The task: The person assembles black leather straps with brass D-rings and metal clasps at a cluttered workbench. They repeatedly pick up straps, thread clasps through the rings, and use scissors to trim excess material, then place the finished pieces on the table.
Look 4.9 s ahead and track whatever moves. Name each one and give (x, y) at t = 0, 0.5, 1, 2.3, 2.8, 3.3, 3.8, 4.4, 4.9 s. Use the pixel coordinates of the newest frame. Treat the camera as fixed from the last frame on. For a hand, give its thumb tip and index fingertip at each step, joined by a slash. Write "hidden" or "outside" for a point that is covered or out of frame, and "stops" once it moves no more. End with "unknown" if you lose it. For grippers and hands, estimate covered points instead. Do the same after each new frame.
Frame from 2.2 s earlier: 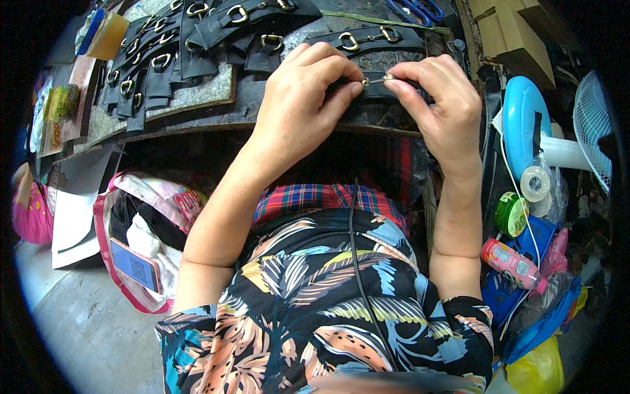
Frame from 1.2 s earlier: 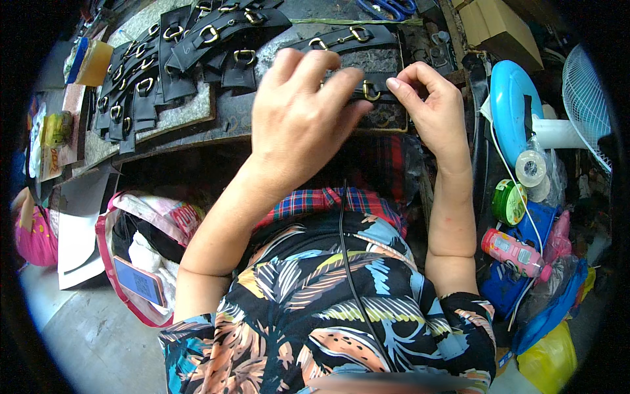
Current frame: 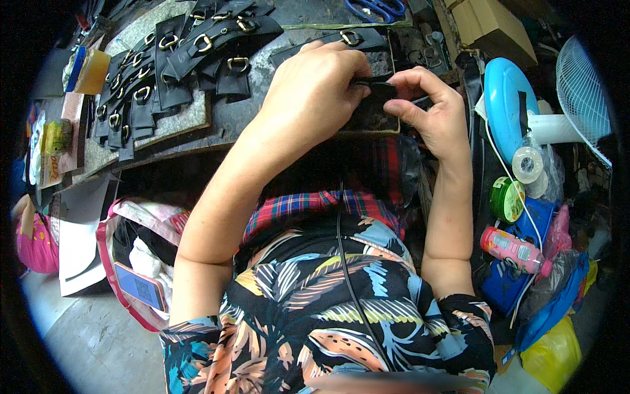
black leather strap with brass horsebit: (368, 91) (359, 93) (348, 102) (331, 75) (331, 78) (334, 96) (343, 94) (351, 104) (341, 89)
left hand: (357, 87)/(358, 69) (362, 62)/(355, 49) (315, 47)/(319, 46) (316, 84)/(312, 72) (315, 84)/(324, 69) (327, 69)/(333, 71) (341, 90)/(336, 61) (337, 114)/(335, 89) (332, 100)/(332, 90)
right hand: (381, 100)/(387, 84) (349, 51)/(355, 43) (341, 66)/(340, 58) (322, 77)/(328, 72) (323, 70)/(337, 76) (332, 76)/(341, 86) (368, 67)/(357, 60) (383, 91)/(384, 89) (363, 83)/(373, 82)

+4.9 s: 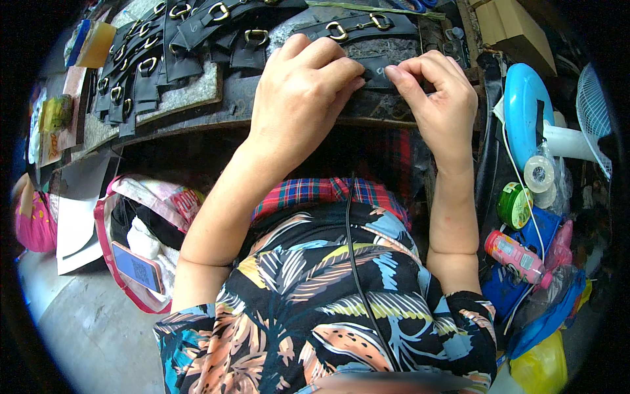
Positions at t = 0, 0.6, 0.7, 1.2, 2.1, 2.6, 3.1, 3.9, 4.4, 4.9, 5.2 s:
black leather strap with brass horsebit: (368, 74) (370, 72) (369, 70) (367, 72) (333, 78) (325, 76) (328, 75) (328, 75) (326, 76) (349, 75) (351, 73)
black leather strap with brass horsebit: (358, 27) (358, 27) (358, 27) (358, 27) (358, 27) (358, 27) (359, 26) (348, 28) (334, 34) stops
left hand: (355, 84)/(357, 74) (356, 86)/(357, 79) (356, 87)/(357, 81) (358, 86)/(360, 71) (303, 88)/(316, 68) (308, 87)/(305, 67) (312, 58)/(306, 38) (303, 47)/(301, 29) (296, 86)/(290, 64) (320, 91)/(316, 71) (322, 87)/(309, 71)
right hand: (390, 70)/(400, 70) (383, 74)/(399, 77) (374, 75)/(389, 77) (381, 73)/(398, 80) (393, 89)/(384, 75) (361, 77)/(361, 60) (401, 37)/(401, 24) (397, 38)/(398, 24) (385, 66)/(388, 51) (404, 71)/(393, 59) (407, 72)/(395, 56)

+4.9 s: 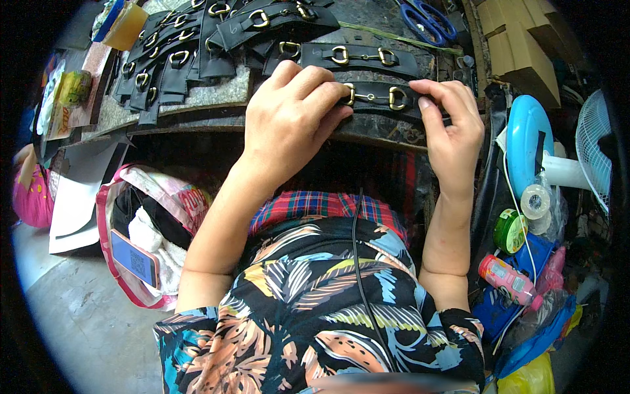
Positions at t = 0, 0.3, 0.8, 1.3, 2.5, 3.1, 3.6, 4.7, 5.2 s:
left hand: (342, 109)/(342, 90) (344, 105)/(335, 89) (332, 109)/(330, 98) (329, 104)/(333, 92) (345, 90)/(335, 59) (344, 89)/(336, 58) (346, 88)/(340, 57) unknown
right hand: (420, 99)/(412, 87) (422, 99)/(413, 83) (384, 112)/(383, 96) (373, 112)/(380, 92) (400, 82)/(388, 56) (392, 84)/(381, 57) (391, 84)/(379, 57) (391, 79)/(380, 55) (387, 80)/(362, 53)

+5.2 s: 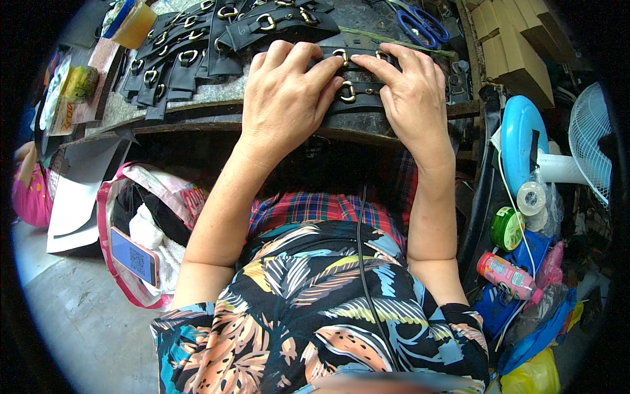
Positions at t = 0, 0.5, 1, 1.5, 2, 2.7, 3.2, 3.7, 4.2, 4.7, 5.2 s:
black leather strap with brass horsebit: (367, 94) (367, 94) (370, 96) (367, 95) (367, 94) (384, 94) (387, 92) (393, 92) (389, 87) (364, 90) (368, 90)
left hand: (338, 79)/(336, 61) (286, 77)/(294, 54) (305, 115)/(314, 96) (324, 112)/(330, 94) (318, 114)/(326, 94) (376, 106)/(380, 91) (377, 104)/(381, 86) (377, 105)/(388, 90) (374, 106)/(392, 97) (303, 105)/(318, 86) (321, 106)/(305, 91)
right hand: (384, 82)/(360, 57) (420, 94)/(417, 75) (420, 110)/(419, 95) (413, 96)/(423, 96) (428, 110)/(433, 94) (420, 98)/(418, 88) (413, 102)/(412, 90) (414, 96)/(414, 88) (403, 95)/(418, 93) (405, 96)/(411, 86) (407, 95)/(409, 85)

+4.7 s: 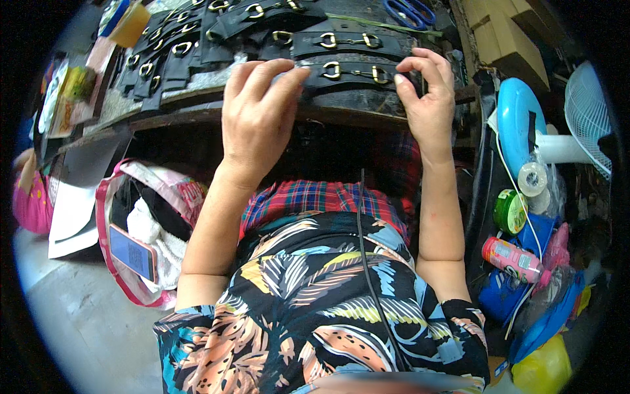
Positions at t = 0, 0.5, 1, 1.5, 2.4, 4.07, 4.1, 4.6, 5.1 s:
black leather strap with brass horsebit: (355, 74) (358, 72) (355, 70) (324, 73) (362, 72) (377, 58) (376, 61) (351, 82) (351, 81)
left hand: (294, 89)/(308, 68) (313, 90)/(296, 75) (309, 83)/(304, 69) (311, 87)/(306, 76) (308, 86)/(305, 75) (340, 89)/(338, 67) (330, 87)/(329, 64) (305, 81)/(305, 62) (307, 92)/(330, 77)
right hand: (397, 78)/(401, 67) (399, 77)/(400, 67) (376, 74)/(370, 57) (331, 77)/(328, 62) (413, 80)/(419, 68) (395, 91)/(410, 74) (404, 89)/(419, 72) (396, 82)/(398, 74) (392, 82)/(389, 78)

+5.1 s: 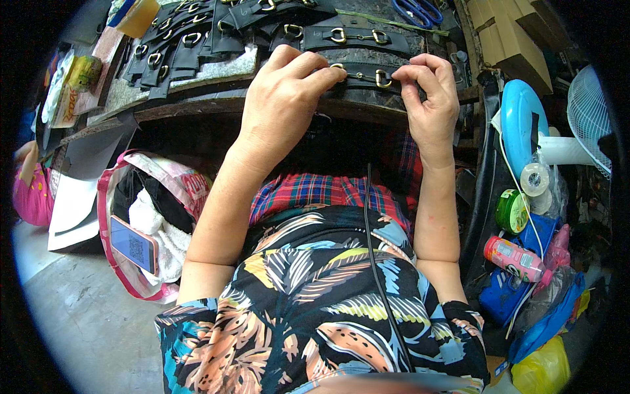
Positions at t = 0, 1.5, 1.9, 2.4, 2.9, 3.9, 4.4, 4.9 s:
black leather strap with brass horsebit: (359, 76) (359, 77) (359, 77) (361, 75) (360, 75) (375, 77) stops
left hand: (315, 86)/(339, 71) (323, 88)/(327, 74) (321, 87)/(324, 69) (313, 96)/(317, 84) (311, 92)/(321, 78) (378, 87)/(375, 67) (379, 89)/(376, 66) (379, 85)/(372, 59)
right hand: (400, 78)/(397, 74) (409, 85)/(409, 75) (401, 87)/(404, 73) (400, 88)/(399, 75) (402, 89)/(403, 76) (417, 83)/(421, 70) (412, 83)/(412, 73) (401, 81)/(410, 72)

